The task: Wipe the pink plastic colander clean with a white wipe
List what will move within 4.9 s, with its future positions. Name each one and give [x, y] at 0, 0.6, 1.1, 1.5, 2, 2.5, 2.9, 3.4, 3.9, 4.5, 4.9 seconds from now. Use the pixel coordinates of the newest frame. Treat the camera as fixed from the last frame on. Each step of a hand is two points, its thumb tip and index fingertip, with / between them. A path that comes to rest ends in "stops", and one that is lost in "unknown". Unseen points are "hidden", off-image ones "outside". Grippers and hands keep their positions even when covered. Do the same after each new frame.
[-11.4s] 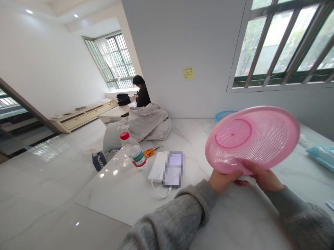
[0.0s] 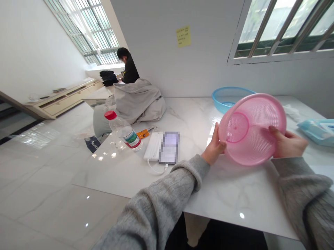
left hand: [227, 138]/[218, 122] [217, 132]/[214, 125] [216, 130]/[213, 124] [216, 131]/[214, 126] [217, 132]/[215, 126] [220, 133]/[215, 125] [228, 139]/[216, 122] [227, 139]/[217, 122] [223, 136]/[214, 122] [220, 134]/[213, 122] [214, 129]/[211, 124]
right hand: [266, 128]/[272, 128] [286, 123]/[283, 126] [286, 127]/[293, 117] [287, 127]/[293, 118] [274, 127]/[272, 114] [258, 130]/[268, 117] [261, 132]/[267, 128] [262, 130]/[269, 129] [257, 131]/[261, 129] [257, 131]/[262, 130] [276, 120]/[266, 123]

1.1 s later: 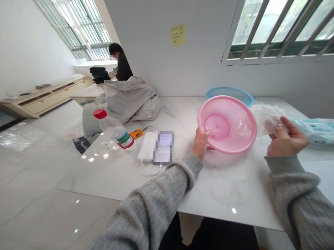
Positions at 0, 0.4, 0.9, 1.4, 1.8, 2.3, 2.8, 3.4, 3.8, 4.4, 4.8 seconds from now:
left hand: [210, 130]/[207, 124] [210, 130]/[208, 125] [211, 131]/[209, 125] [214, 132]/[209, 124] [221, 138]/[210, 121] [221, 138]/[211, 122] [217, 136]/[208, 121] [214, 133]/[207, 121] [208, 129]/[205, 123] stops
right hand: [275, 126]/[281, 117] [276, 126]/[281, 118] [265, 127]/[263, 114] [249, 129]/[259, 117] [252, 131]/[258, 128] [253, 129]/[260, 128] [248, 130]/[253, 129] [248, 130]/[253, 129] [266, 120]/[257, 123] [258, 124]/[275, 118] [255, 127]/[279, 123]

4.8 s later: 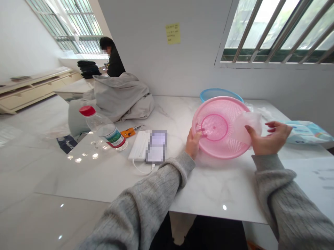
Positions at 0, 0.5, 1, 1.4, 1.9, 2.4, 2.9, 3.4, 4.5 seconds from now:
left hand: [203, 130]/[199, 124] [203, 130]/[200, 125] [205, 133]/[199, 122] [203, 131]/[199, 122] [198, 130]/[200, 125] [199, 129]/[197, 122] [207, 136]/[199, 119] stops
right hand: [245, 127]/[267, 124] [245, 128]/[252, 124] [236, 134]/[240, 129] [240, 134]/[237, 124] [268, 124]/[247, 120] [253, 125]/[253, 125] [242, 128]/[246, 125] [236, 132]/[241, 127] unknown

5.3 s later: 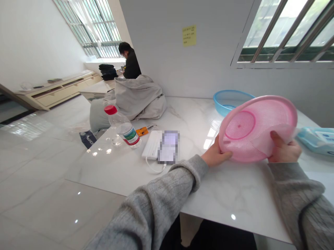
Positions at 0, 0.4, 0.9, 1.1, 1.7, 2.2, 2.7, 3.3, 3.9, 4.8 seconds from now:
left hand: [234, 155]/[227, 133] [226, 150]/[224, 136] [239, 156]/[237, 149] [235, 155]/[238, 157] [223, 146]/[223, 147] [222, 146]/[225, 142] [219, 142]/[222, 140] [223, 139]/[225, 149] [228, 141]/[226, 153] [223, 134]/[220, 143]
right hand: [268, 133]/[276, 132] [268, 132]/[276, 132] [270, 132]/[278, 131] [266, 131]/[273, 133] [253, 137]/[258, 135] [255, 141]/[268, 149] [252, 146]/[250, 147] [243, 145]/[240, 150] [239, 147]/[236, 152] [241, 146]/[239, 149]

